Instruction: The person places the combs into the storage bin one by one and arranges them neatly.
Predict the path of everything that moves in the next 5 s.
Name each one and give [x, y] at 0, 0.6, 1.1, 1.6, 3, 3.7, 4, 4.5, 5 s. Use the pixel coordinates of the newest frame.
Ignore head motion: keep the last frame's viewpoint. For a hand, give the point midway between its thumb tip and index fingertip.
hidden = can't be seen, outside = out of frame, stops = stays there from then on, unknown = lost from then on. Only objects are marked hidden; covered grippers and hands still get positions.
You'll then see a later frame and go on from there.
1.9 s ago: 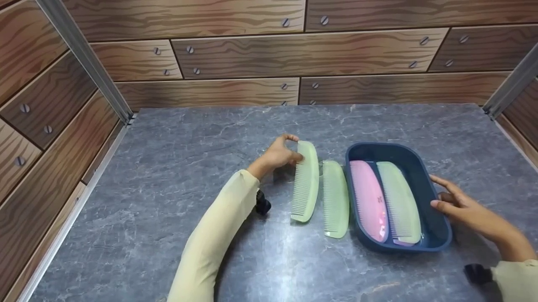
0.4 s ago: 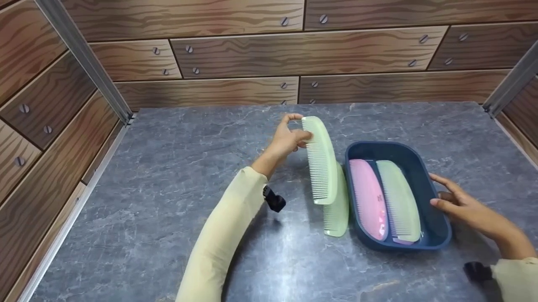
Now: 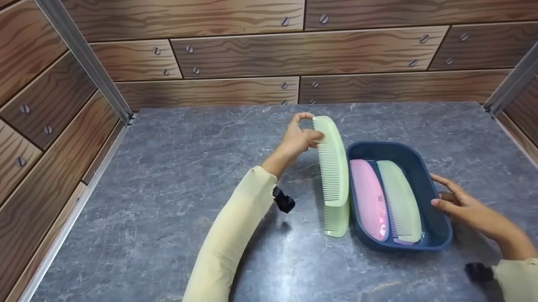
light green plastic comb: [334, 160] [364, 165] [386, 170] [400, 176] [405, 190] [407, 194] [407, 195] [399, 199] [399, 199]
left hand: [325, 132] [353, 135] [372, 140] [385, 146] [393, 160] [395, 163] stops

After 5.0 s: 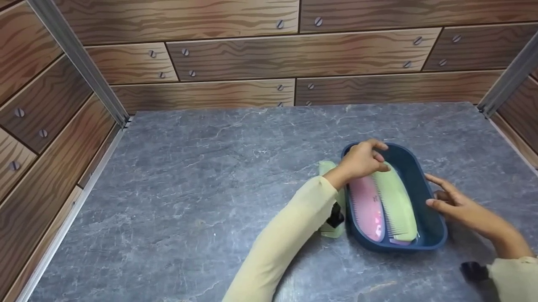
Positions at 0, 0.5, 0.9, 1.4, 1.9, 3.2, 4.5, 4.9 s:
left hand: [393, 163] [383, 158] [365, 151] [343, 153] [332, 159] [330, 171] [327, 176] [327, 176]

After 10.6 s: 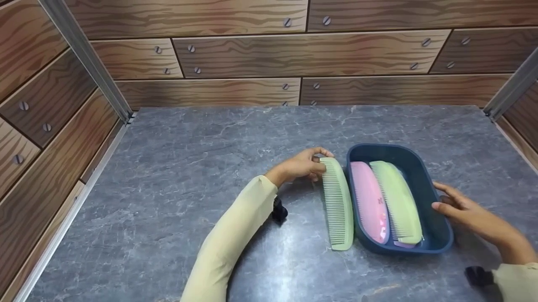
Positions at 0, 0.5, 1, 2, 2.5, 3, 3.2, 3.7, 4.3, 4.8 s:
light green plastic comb: [339, 203] [337, 210] [336, 211] [332, 205] [328, 186] [329, 173] [331, 166] [343, 165] [363, 170] [372, 181]
left hand: [335, 170] [338, 172] [339, 176] [338, 174] [331, 154] [328, 140] [328, 134] [338, 131] [355, 136] [367, 146]

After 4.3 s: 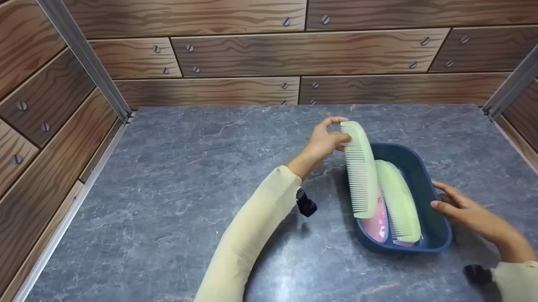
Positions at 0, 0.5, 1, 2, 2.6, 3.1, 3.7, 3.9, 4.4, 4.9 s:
light green plastic comb: [362, 169] [372, 180] [372, 188] [369, 193] [370, 201] stops
left hand: [354, 135] [366, 145] [368, 155] [363, 160] [364, 157] [367, 150] [390, 152] [399, 156] [409, 174] [408, 183]

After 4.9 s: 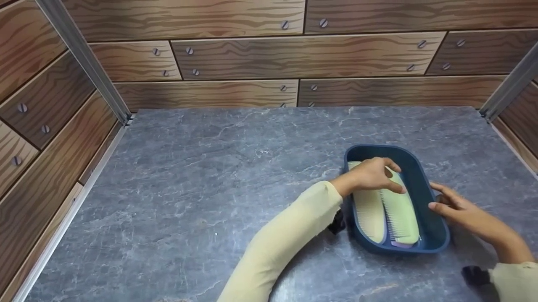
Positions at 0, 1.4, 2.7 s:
left hand: [405, 185] [404, 200] [409, 199]

